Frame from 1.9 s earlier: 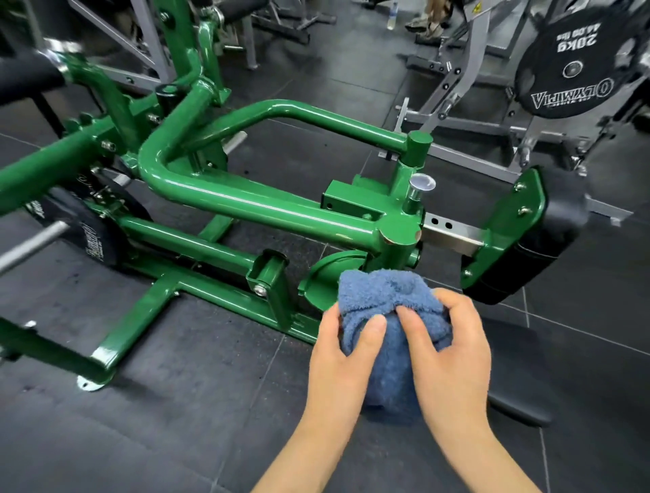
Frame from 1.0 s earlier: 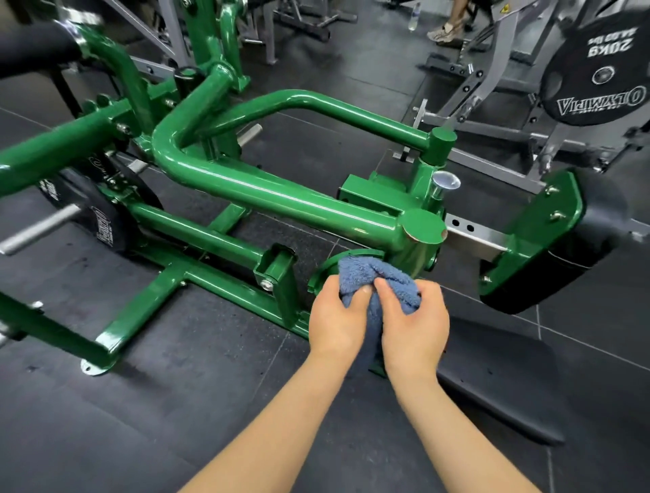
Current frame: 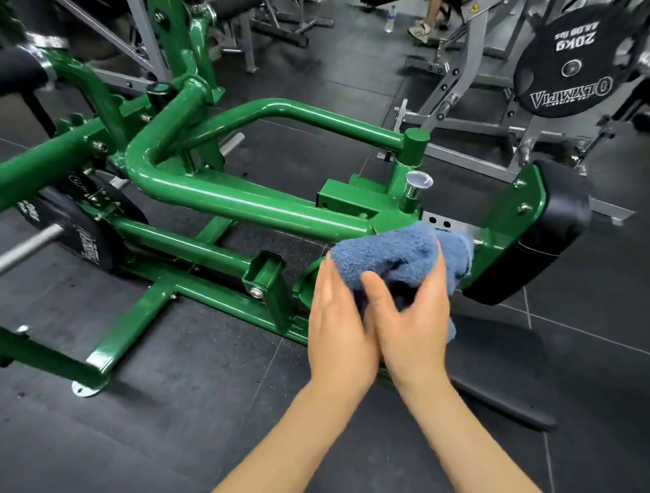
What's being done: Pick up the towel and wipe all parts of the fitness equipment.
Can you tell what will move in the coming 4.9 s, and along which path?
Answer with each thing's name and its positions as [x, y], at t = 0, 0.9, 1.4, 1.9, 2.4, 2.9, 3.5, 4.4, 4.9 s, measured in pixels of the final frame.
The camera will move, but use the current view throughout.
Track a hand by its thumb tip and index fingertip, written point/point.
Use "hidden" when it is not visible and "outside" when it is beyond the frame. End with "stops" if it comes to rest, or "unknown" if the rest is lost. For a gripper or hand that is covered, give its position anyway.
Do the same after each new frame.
blue towel: [401, 264] [371, 351] [367, 336] [368, 332] [339, 365] [293, 390] [311, 294] [292, 264] [300, 286]
left hand: [372, 291]/[349, 254] [349, 386]/[346, 354] [354, 352]/[360, 341] [344, 352]/[350, 351] [322, 355]/[344, 379] [281, 362]/[307, 376] [257, 292]/[281, 305] [235, 315]/[250, 320] [255, 306]/[268, 312]
right hand: [372, 271]/[415, 240] [386, 378]/[381, 343] [377, 365]/[367, 339] [367, 347]/[379, 310] [334, 367]/[341, 350] [285, 371]/[297, 346] [286, 308]/[292, 285] [291, 257]/[294, 275] [283, 302]/[291, 284]

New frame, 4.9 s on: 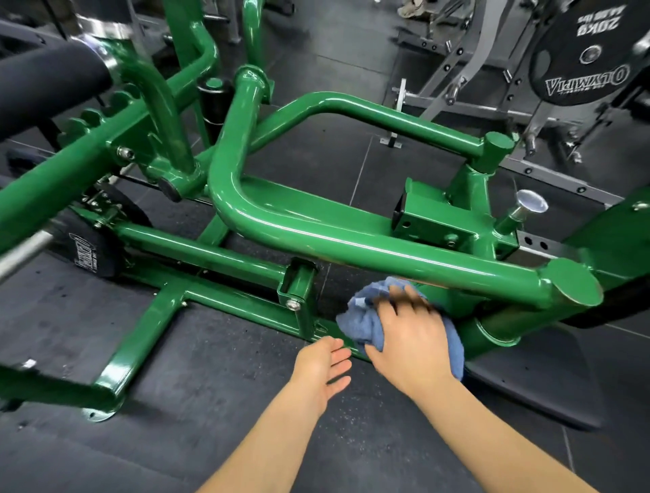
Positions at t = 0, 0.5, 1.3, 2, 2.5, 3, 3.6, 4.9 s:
blue towel: [391, 320] [397, 362] [324, 335] [313, 318] [317, 310] [315, 303] [317, 328] [334, 340]
left hand: [336, 342]/[346, 345] [322, 372]/[335, 373] [288, 353]/[293, 353] [296, 326]/[293, 307] [299, 312]/[292, 300] [297, 313]/[294, 300] [297, 314]/[292, 303] [312, 352]/[309, 338]
right hand: [375, 340]/[376, 316] [377, 406]/[359, 368] [326, 335]/[330, 327] [312, 321]/[316, 303] [315, 306]/[316, 295] [309, 305]/[316, 286] [315, 332]/[314, 321] [323, 352]/[320, 330]

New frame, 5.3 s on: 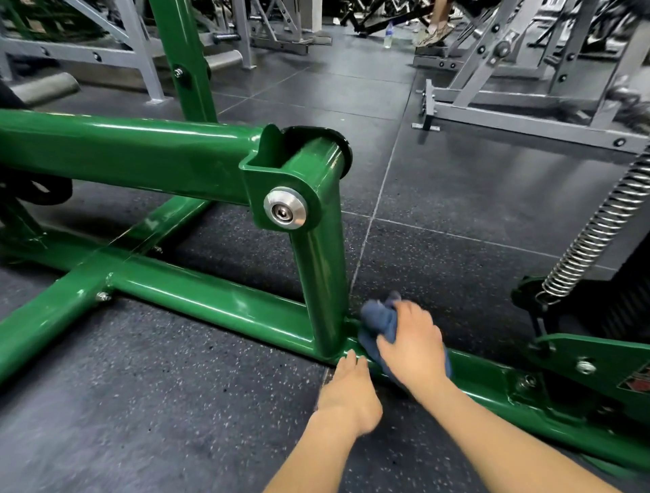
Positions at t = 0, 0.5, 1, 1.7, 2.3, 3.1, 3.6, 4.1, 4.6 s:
blue towel: [388, 330] [433, 349] [421, 349] [482, 415] [521, 437] [522, 411] [580, 446] [595, 467] [623, 408]
left hand: [362, 390]/[354, 348] [365, 399]/[362, 350] [379, 395]/[379, 353] [396, 402]/[400, 362] [435, 396]/[429, 364] [435, 396]/[423, 359] [531, 433]/[527, 377] [511, 369]/[493, 326] [533, 355]/[535, 317]
right hand: [381, 329]/[389, 303] [412, 368]/[416, 334] [402, 366]/[398, 327] [542, 490]/[497, 432] outside/[530, 460] [528, 427]/[505, 397] outside/[567, 468] outside [611, 429]/[588, 419]

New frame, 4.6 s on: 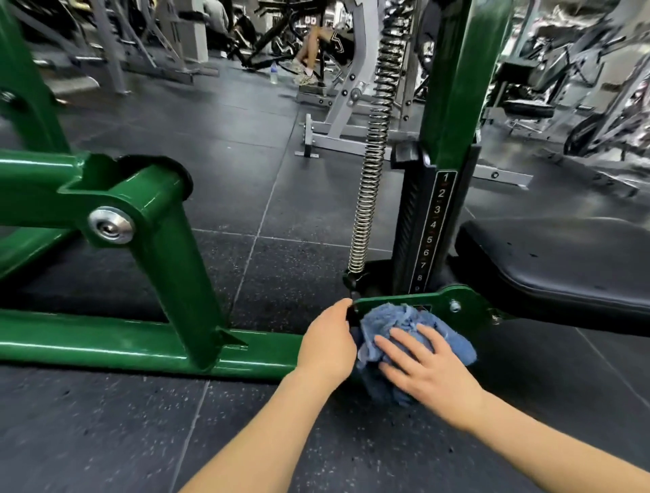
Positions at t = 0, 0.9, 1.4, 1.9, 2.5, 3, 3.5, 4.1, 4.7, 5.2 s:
blue towel: [406, 344] [431, 330] [428, 342] [459, 324] [451, 363] [470, 398] [427, 401] [459, 391] [425, 400] [462, 399]
left hand: [344, 318]/[348, 291] [389, 315]/[401, 282] [387, 334]/[387, 291] [395, 337]/[396, 285] [406, 348]/[410, 299] [373, 417]/[383, 373] [382, 413]/[385, 368] [415, 418]/[423, 376] [372, 412]/[377, 370] [368, 400]/[372, 365]
right hand: [400, 360]/[389, 358] [420, 339]/[405, 323] [427, 349]/[416, 344] [472, 334]/[457, 320] [468, 406]/[461, 359] [486, 427]/[476, 379] [416, 425]/[419, 379] [443, 391]/[432, 361] [418, 407]/[412, 373] [468, 437]/[454, 390]

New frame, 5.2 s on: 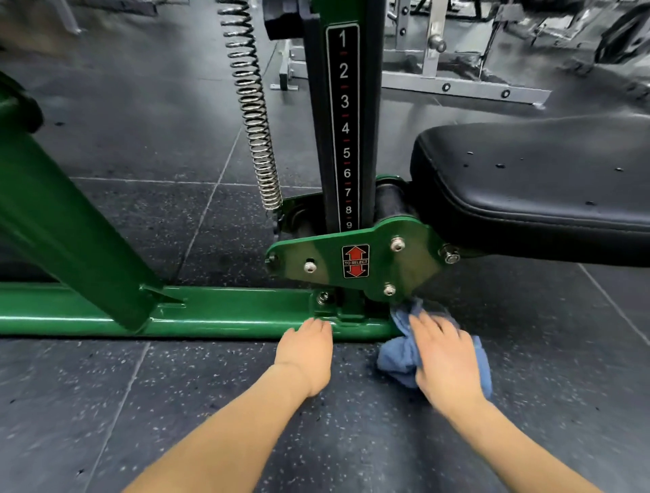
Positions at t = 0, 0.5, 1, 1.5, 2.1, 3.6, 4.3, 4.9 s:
blue towel: [425, 348] [386, 342] [388, 343] [344, 343] [317, 347] [263, 314] [253, 248] [320, 227]
left hand: [317, 354]/[326, 316] [304, 347]/[307, 306] [302, 362]/[310, 314] [286, 360]/[292, 315] [266, 360]/[269, 316] [267, 277]/[279, 298] [210, 208]/[240, 236] [279, 192]/[296, 189]
right hand: [427, 388]/[417, 338] [388, 361]/[382, 330] [375, 325]/[368, 307] [346, 382]/[348, 339] [303, 369]/[316, 320] [299, 365]/[268, 296] [274, 320]/[245, 264] [342, 222]/[316, 186]

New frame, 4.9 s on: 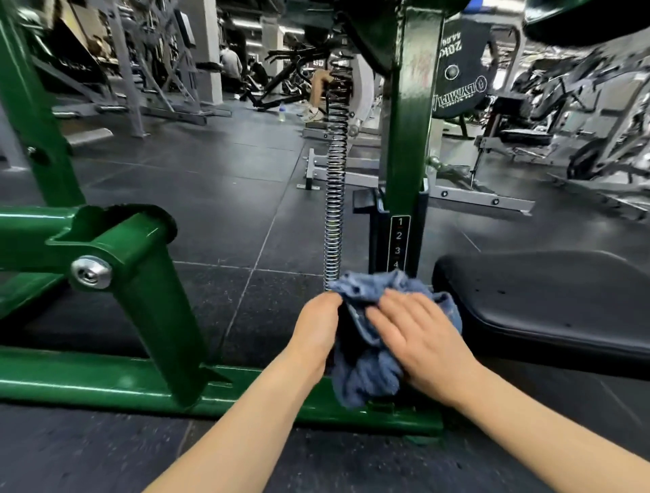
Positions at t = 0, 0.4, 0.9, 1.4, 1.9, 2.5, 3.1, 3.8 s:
blue towel: [376, 330] [384, 308] [401, 264] [394, 267] [389, 199] [368, 158] [309, 113] [291, 169]
left hand: [343, 300]/[357, 300] [363, 269]/[375, 272] [357, 261]/[370, 252] [359, 276]/[385, 276] [362, 231]/[360, 203] [322, 228]/[324, 202] [340, 246]/[328, 212] [304, 276]/[312, 268]
right hand: [392, 328]/[373, 300] [396, 302]/[386, 280] [404, 278]/[419, 227] [410, 284]/[412, 231] [408, 224]/[414, 158] [390, 172]/[403, 121] [317, 137]/[349, 73] [297, 224]/[315, 157]

